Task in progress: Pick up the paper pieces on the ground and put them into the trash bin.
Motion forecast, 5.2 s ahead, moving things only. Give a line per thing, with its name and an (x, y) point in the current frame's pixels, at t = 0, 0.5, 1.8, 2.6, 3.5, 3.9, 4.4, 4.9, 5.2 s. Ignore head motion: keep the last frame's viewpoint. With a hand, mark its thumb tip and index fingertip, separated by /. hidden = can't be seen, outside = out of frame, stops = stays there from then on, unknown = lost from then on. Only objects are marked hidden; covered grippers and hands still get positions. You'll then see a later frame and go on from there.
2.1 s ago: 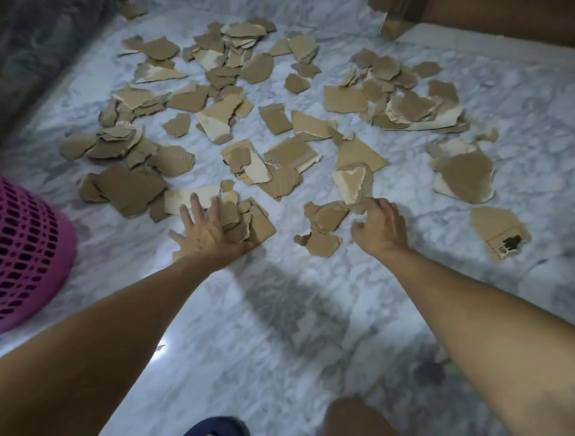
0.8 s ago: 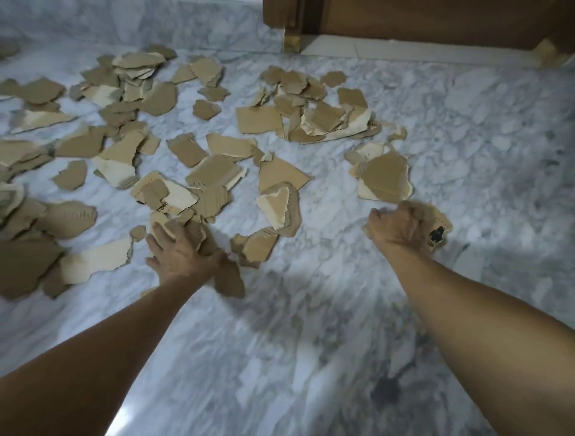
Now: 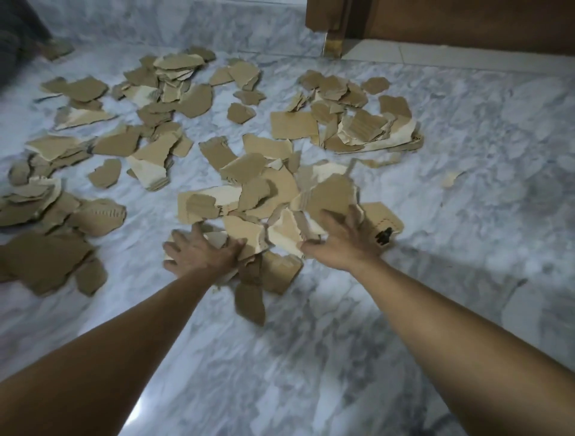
bunch of torn cardboard pieces: (234, 241) (243, 248) (206, 287) (224, 314) (175, 320) (113, 274) outside outside outside
stack of torn cardboard pieces: (332, 202) (320, 217) (267, 256) (303, 312) (276, 278) (248, 243) outside hidden outside
left hand: (242, 240)/(201, 231) (126, 237)/(61, 261) (191, 272)/(164, 266) (217, 315)/(175, 290) (158, 325)/(147, 315) (82, 290)/(73, 279) unknown
right hand: (299, 247)/(316, 215) (330, 203)/(374, 216) (252, 267)/(269, 247) (298, 328)/(292, 298) (271, 291)/(273, 263) (235, 263)/(245, 231) unknown

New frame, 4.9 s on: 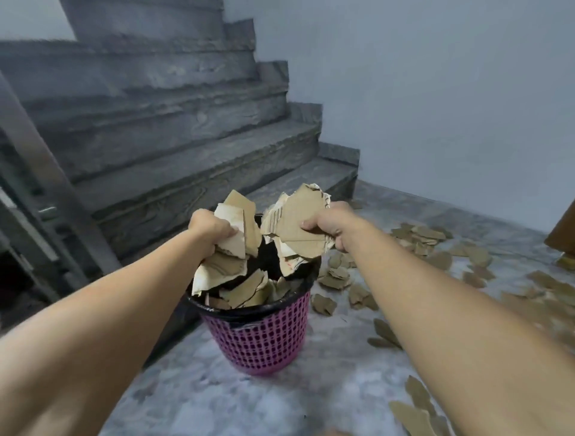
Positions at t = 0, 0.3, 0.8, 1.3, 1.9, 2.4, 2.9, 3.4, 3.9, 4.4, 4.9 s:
bunch of torn cardboard pieces: (229, 241) (237, 291) (237, 291) (237, 291) (237, 291) hidden hidden hidden hidden hidden hidden
stack of torn cardboard pieces: (298, 225) (275, 283) stops
bunch of cardboard scraps with printed piece: (451, 338) (451, 338) (451, 338) (451, 338) (451, 338) (451, 338) (451, 338) (451, 338) (451, 338) (451, 338) (437, 338)
left hand: (238, 225)/(218, 221) (221, 252)/(197, 236) (201, 250)/(194, 244) (197, 251)/(195, 245) (211, 262)/(197, 237) (292, 227)/(289, 221) (412, 316)/(404, 288) (416, 429)/(451, 398) (438, 435)/(456, 413) (428, 409)/(436, 393) (416, 354)/(412, 334)
right hand: (299, 229)/(309, 218) (295, 252)/(300, 235) (312, 252)/(303, 237) (304, 263)/(293, 265) (301, 256)/(292, 231) (369, 237)/(352, 239) (512, 346)/(523, 354) outside outside/(471, 418) (490, 420)/(491, 401) (476, 355)/(481, 345)

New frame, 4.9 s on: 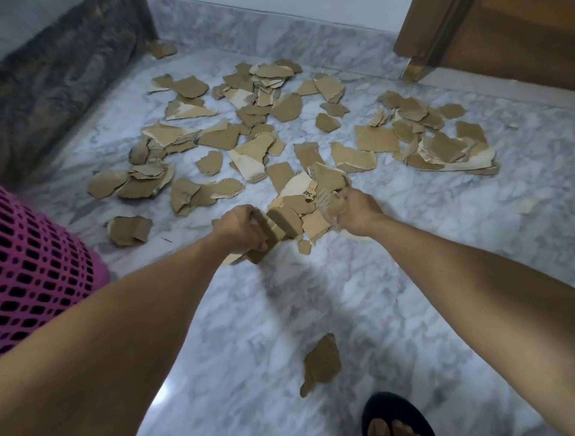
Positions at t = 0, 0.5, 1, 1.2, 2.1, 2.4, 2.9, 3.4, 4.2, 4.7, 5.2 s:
bunch of cardboard scraps with printed piece: (295, 209) (301, 212) (295, 220) (287, 222) outside outside outside outside hidden hidden hidden
handful of brown cardboard scraps: hidden hidden hidden hidden (238, 257) (238, 257) (238, 257) (238, 257) (253, 248) (272, 249) (280, 285)
handful of corrugated cardboard scraps: hidden hidden hidden hidden (305, 263) (305, 263) (305, 263) (305, 263) (331, 235) (331, 344) (320, 355)
left hand: (266, 248)/(259, 222) (284, 213)/(232, 220) (280, 231)/(257, 206) (275, 241)/(256, 216) outside unknown
right hand: (332, 218)/(337, 201) (309, 191)/(339, 179) (301, 211)/(314, 201) (294, 212)/(300, 201) (54, 17)/(59, 3) outside outside (244, 196)/(252, 187) (324, 244)/(336, 223) (339, 345)/(335, 332) (334, 354)/(323, 333)

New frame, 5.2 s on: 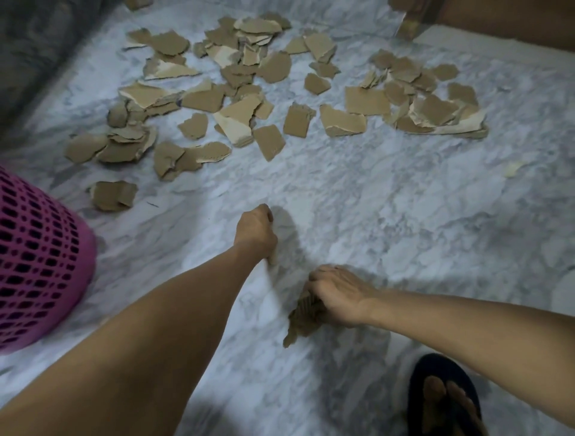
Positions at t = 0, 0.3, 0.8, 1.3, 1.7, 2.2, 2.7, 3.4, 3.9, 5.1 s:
handful of brown cardboard scraps: (269, 247) (263, 234) (253, 223) (255, 184) (219, 97) (139, 71) (133, 143) (192, 138) (203, 142) hidden
handful of corrugated cardboard scraps: (307, 310) (309, 294) (308, 304) (334, 175) (345, 70) (265, 47) (234, 91) (238, 104) (236, 116) hidden
left hand: (263, 231)/(269, 221) (258, 214)/(265, 213) (245, 209)/(248, 199) (254, 177)/(250, 165) (226, 85)/(216, 75) (152, 58)/(139, 47) (165, 126)/(94, 142) (208, 131)/(166, 134) (205, 152)/(185, 143) unknown
right hand: (321, 310)/(311, 292) (324, 290)/(307, 276) (300, 316)/(299, 292) (332, 190)/(339, 179) (323, 91)/(332, 81) (256, 80)/(266, 70) (227, 104)/(245, 74) (225, 101)/(247, 91) (227, 130)/(241, 115) outside

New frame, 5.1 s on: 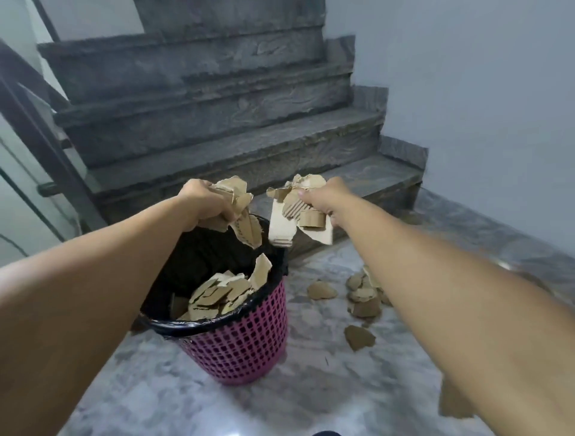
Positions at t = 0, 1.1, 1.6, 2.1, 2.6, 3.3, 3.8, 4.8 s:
small bunch of cardboard pieces: hidden (487, 396) (487, 396) (501, 406) (514, 415) outside outside outside
left hand: (236, 219)/(230, 201) (394, 269)/(379, 262) (509, 366)/(487, 351) unknown
right hand: (298, 193)/(315, 194) (516, 294)/(519, 306) outside outside outside outside outside outside

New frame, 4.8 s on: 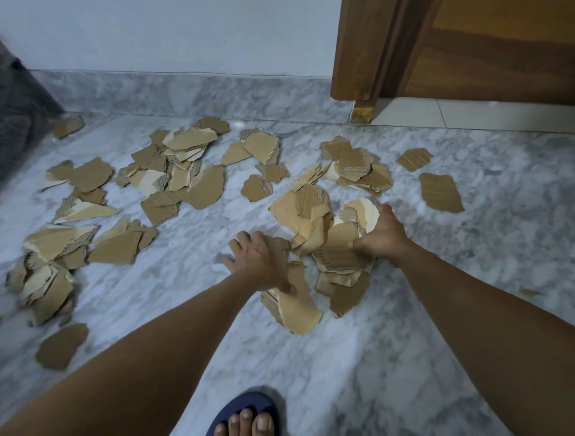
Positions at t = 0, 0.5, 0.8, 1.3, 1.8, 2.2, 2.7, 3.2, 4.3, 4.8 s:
small bunch of cardboard pieces: (286, 283) (284, 275) (293, 294) (291, 297) (108, 216) hidden hidden hidden hidden hidden
thick stack of brown and white cardboard: (343, 250) (344, 251) (351, 249) (343, 255) (257, 177) hidden hidden hidden hidden hidden
heap of torn cardboard scraps: (47, 270) (47, 270) (47, 270) (47, 270) (47, 270) (47, 270) (47, 270) (47, 270) (45, 278) (86, 256)
cluster of flat cardboard scraps: (181, 193) (181, 193) (181, 193) (181, 193) hidden hidden hidden hidden (188, 188) (180, 212)
left hand: (299, 286)/(259, 240) (283, 276)/(270, 249) (293, 297)/(281, 273) (299, 315)/(274, 285) (67, 224)/(69, 217) unknown
right hand: (347, 242)/(375, 210) (348, 244)/(377, 211) (358, 245)/(386, 209) (354, 252)/(378, 226) (276, 176)/(281, 149) outside unknown

